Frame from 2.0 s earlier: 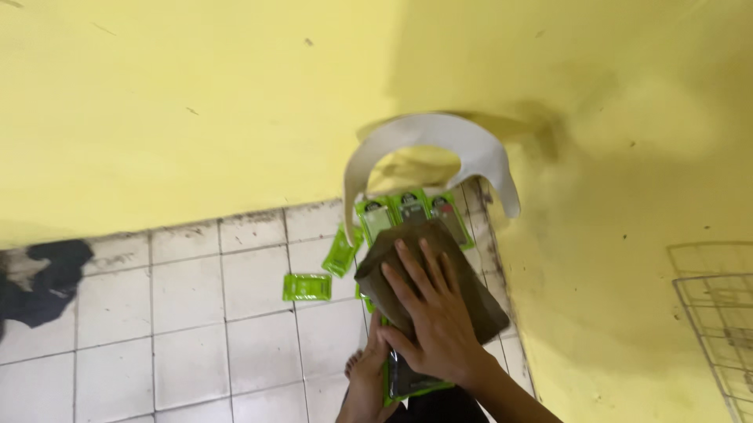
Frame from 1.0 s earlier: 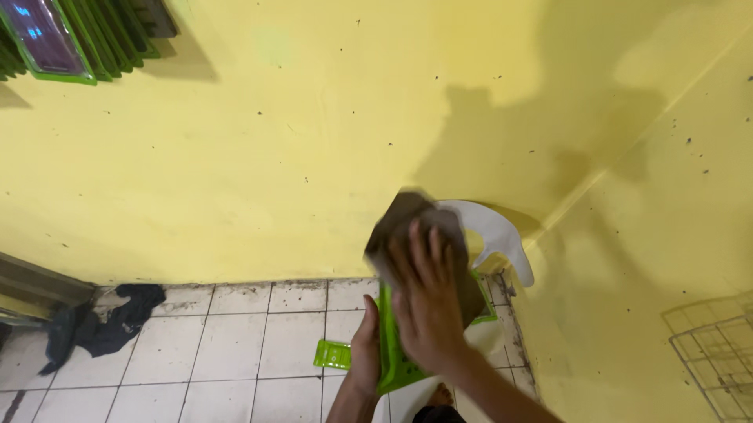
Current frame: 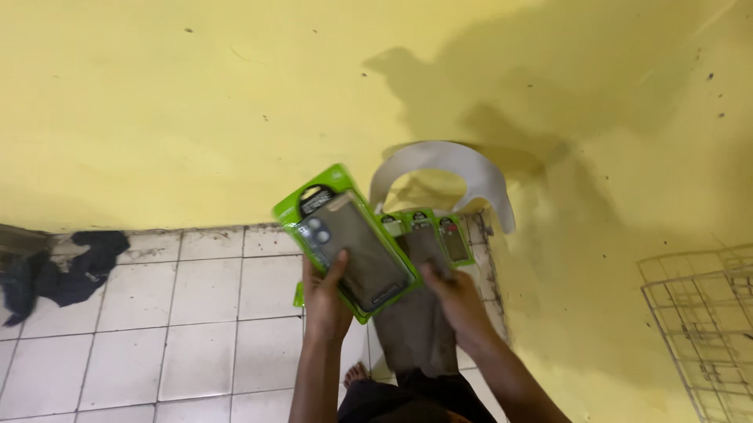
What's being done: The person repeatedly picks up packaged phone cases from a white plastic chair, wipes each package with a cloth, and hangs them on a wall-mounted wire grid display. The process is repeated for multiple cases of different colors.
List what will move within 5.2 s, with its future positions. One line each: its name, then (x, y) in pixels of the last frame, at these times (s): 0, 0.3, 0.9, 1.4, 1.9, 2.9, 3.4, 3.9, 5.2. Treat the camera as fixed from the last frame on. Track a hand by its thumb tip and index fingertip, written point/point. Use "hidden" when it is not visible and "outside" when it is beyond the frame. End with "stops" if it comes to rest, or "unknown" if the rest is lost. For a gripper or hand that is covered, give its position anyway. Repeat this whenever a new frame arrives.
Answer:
brown-grey wiping cloth: (418, 311) (401, 234) (426, 268) (415, 252) (417, 244) stops
green-packaged smoky phone case with two camera rings: (347, 244) (355, 236) (385, 292) (388, 313) (295, 356) outside outside hidden hidden
left hand: (341, 254)/(327, 229) (351, 265)/(366, 252) (370, 286)/(379, 289) (366, 307)/(378, 311) (263, 365)/(266, 345) outside outside unknown
right hand: (434, 267)/(426, 277) (387, 277)/(381, 240) (430, 274)/(436, 281) (430, 269)/(436, 258) (306, 305)/(309, 307) outside outside unknown

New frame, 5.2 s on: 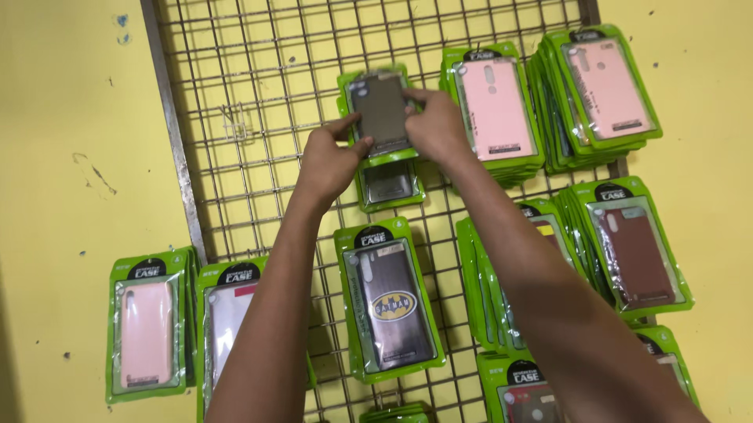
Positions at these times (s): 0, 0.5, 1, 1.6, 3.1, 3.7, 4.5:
green-packaged smoky phone case with two camera rings: (381, 115) (381, 131) (383, 135) hidden hidden hidden hidden
left hand: (371, 141)/(356, 111) (373, 160)/(361, 131) (383, 179)/(370, 144) outside outside outside outside
right hand: (408, 107)/(404, 87) (409, 129)/(407, 110) (425, 162)/(426, 133) outside outside outside outside

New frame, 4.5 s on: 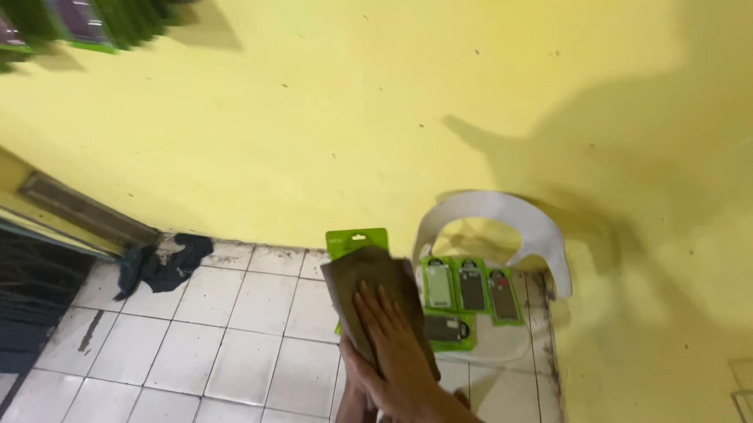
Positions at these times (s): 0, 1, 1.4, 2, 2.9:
brown-grey wiping cloth: (376, 305) (277, 321) (325, 357) (241, 318) (449, 308)
green-packaged smoky phone case with yellow sticker: (362, 276) (273, 283) (224, 330) (263, 326) (398, 384)
left hand: (343, 320)/(364, 294) (246, 323)/(282, 286) (179, 341)/(225, 301) (268, 344)/(277, 315) (379, 381)/(387, 380)
right hand: (354, 353)/(364, 297) (271, 387)/(255, 339) (347, 324)/(332, 318) (253, 360)/(239, 322) (451, 329)/(454, 314)

